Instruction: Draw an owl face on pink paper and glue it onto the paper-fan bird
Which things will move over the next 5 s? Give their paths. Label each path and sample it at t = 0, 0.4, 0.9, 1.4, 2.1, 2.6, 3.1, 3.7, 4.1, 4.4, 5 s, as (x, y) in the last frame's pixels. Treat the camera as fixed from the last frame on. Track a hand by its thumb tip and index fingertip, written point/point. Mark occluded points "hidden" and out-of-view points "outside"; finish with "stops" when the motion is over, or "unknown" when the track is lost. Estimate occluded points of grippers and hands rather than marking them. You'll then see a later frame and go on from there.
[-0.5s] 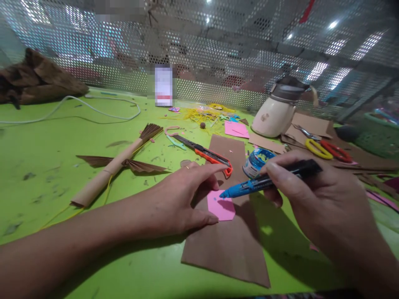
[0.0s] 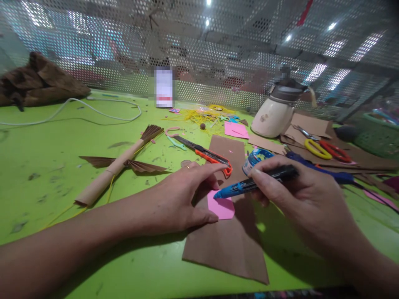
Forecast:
black pen with blue paint-covered tip: (256, 184) (255, 184) (256, 184) (256, 185) (256, 184) (257, 183) (257, 183) (256, 182) (281, 173) (268, 176) (259, 177)
right hand: (254, 174)/(252, 183) (251, 175)/(251, 185) (252, 174)/(253, 184) (251, 176)/(251, 184) (252, 174)/(253, 184) (253, 176)/(254, 185) (252, 174)/(253, 183) (252, 174)/(252, 184) (278, 158)/(278, 176) (266, 159)/(269, 176) (256, 165)/(255, 176)

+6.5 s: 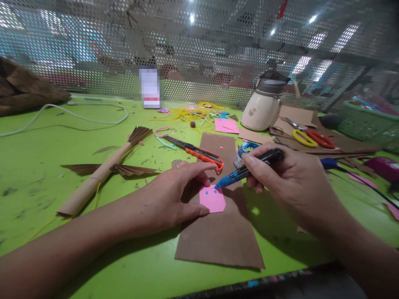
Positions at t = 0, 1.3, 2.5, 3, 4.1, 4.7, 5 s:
black pen with blue paint-covered tip: (249, 169) (248, 171) (255, 172) (258, 169) (267, 140) (297, 128) (272, 152)
left hand: (207, 208)/(215, 177) (208, 209)/(215, 178) (207, 209)/(212, 182) (207, 209)/(214, 177) (205, 208)/(212, 173) (205, 211)/(209, 185) (207, 210)/(211, 183)
right hand: (243, 158)/(244, 169) (244, 161)/(245, 171) (247, 159)/(249, 171) (254, 154)/(256, 169) (260, 131)/(271, 148) (305, 109)/(298, 131) (280, 126)/(276, 145)

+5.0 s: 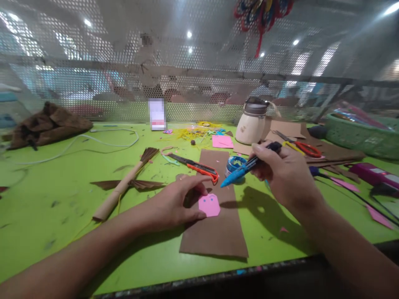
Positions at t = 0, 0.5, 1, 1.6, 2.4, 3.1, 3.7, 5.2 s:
black pen with blue paint-covered tip: (250, 165) (231, 179) stops
left hand: (206, 214)/(209, 193) (205, 216)/(212, 183) (205, 216)/(213, 184) (206, 216)/(213, 183) (205, 215)/(213, 184) (205, 214)/(213, 186) (204, 214)/(211, 186) (207, 214)/(214, 183)
right hand: (252, 147)/(254, 160) (227, 168)/(229, 179) (226, 170)/(228, 178) (228, 167)/(230, 177) (229, 166)/(230, 176) (229, 165)/(231, 177) stops

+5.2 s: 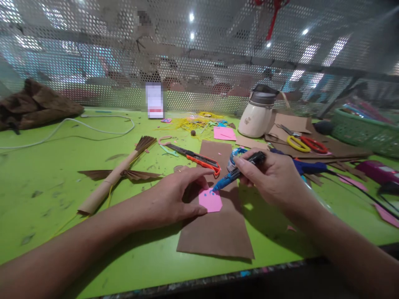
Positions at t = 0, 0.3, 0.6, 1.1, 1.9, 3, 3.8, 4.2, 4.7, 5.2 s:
black pen with blue paint-covered tip: (238, 173) (242, 173) (244, 170) (243, 174) (237, 174) (291, 142) (260, 149) (298, 135) (240, 171) (237, 173)
right hand: (234, 160)/(237, 173) (237, 158)/(241, 170) (240, 156)/(244, 170) (238, 159)/(242, 172) (233, 162)/(235, 174) (296, 127)/(295, 138) (258, 137)/(262, 151) (299, 121)/(294, 138) (238, 156)/(240, 168) (234, 157)/(237, 172)

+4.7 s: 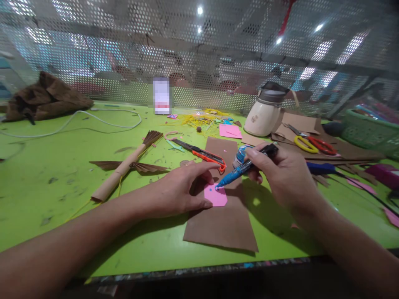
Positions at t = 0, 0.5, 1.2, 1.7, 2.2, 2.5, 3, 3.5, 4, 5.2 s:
right hand: (245, 152)/(246, 164) (241, 153)/(243, 168) (241, 153)/(247, 170) (239, 154)/(243, 172) (240, 152)/(246, 172) (237, 153)/(243, 170) (237, 155)/(243, 174) (238, 153)/(242, 170) (240, 153)/(242, 169) (243, 151)/(247, 170)

